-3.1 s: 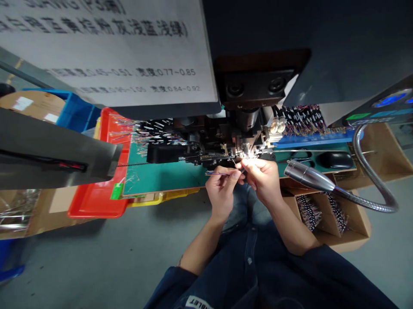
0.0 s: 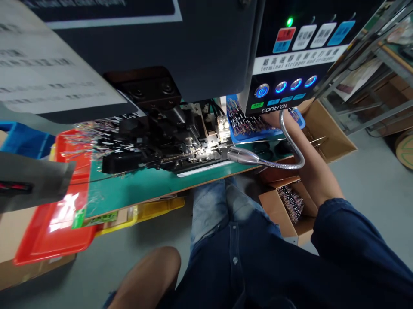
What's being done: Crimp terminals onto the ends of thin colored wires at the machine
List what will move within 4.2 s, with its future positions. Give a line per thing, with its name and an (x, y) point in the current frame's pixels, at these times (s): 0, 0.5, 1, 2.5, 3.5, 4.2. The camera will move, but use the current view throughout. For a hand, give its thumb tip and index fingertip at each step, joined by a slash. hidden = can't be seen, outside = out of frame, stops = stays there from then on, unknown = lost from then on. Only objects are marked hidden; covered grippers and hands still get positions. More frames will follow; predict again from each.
black-sleeved multicolored wire harness: hidden hidden hidden (186, 202) (215, 198) (215, 194)

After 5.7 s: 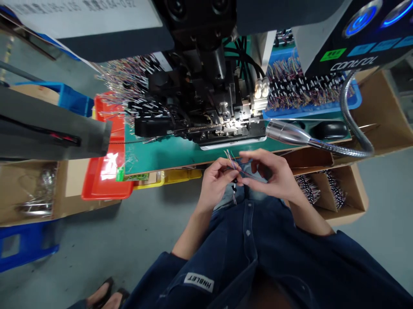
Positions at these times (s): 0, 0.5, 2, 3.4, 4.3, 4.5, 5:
black-sleeved multicolored wire harness: (235, 178) (228, 173) (243, 174) (242, 173) (236, 165) stops
left hand: (239, 171)/(234, 168) (225, 161)/(224, 166) (247, 172)/(239, 175) (242, 172)/(237, 177) (240, 166)/(233, 171) (241, 171)/(234, 175) (239, 166)/(236, 168)
right hand: (243, 178)/(240, 157) (241, 176)/(236, 176) (239, 165)/(241, 168) (238, 163)/(236, 168) (231, 165)/(233, 178) (232, 160)/(234, 171) (232, 155)/(227, 151)

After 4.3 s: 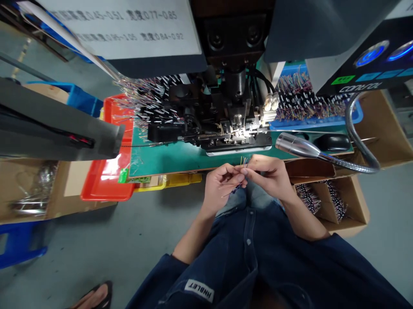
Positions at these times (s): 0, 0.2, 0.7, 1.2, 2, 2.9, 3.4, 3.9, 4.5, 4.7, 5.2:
black-sleeved multicolored wire harness: (244, 173) (244, 175) (244, 172) (235, 167) (238, 161) (238, 159) (239, 158) (238, 157) stops
left hand: (248, 175)/(239, 179) (248, 180)/(240, 183) (246, 175)/(242, 176) (236, 160)/(234, 164) (233, 155)/(233, 159) (232, 150)/(232, 155) (235, 154)/(235, 157) (233, 152)/(232, 155) (236, 153)/(234, 157) (237, 153)/(233, 160) (233, 152)/(232, 155)
right hand: (240, 173)/(241, 186) (241, 169)/(241, 179) (241, 164)/(236, 160) (238, 157)/(231, 156) (236, 147)/(230, 152) (238, 139)/(235, 151) (236, 142)/(233, 152) (237, 139)/(235, 150) (233, 141)/(232, 149) (234, 139)/(235, 151) (234, 136)/(235, 150)

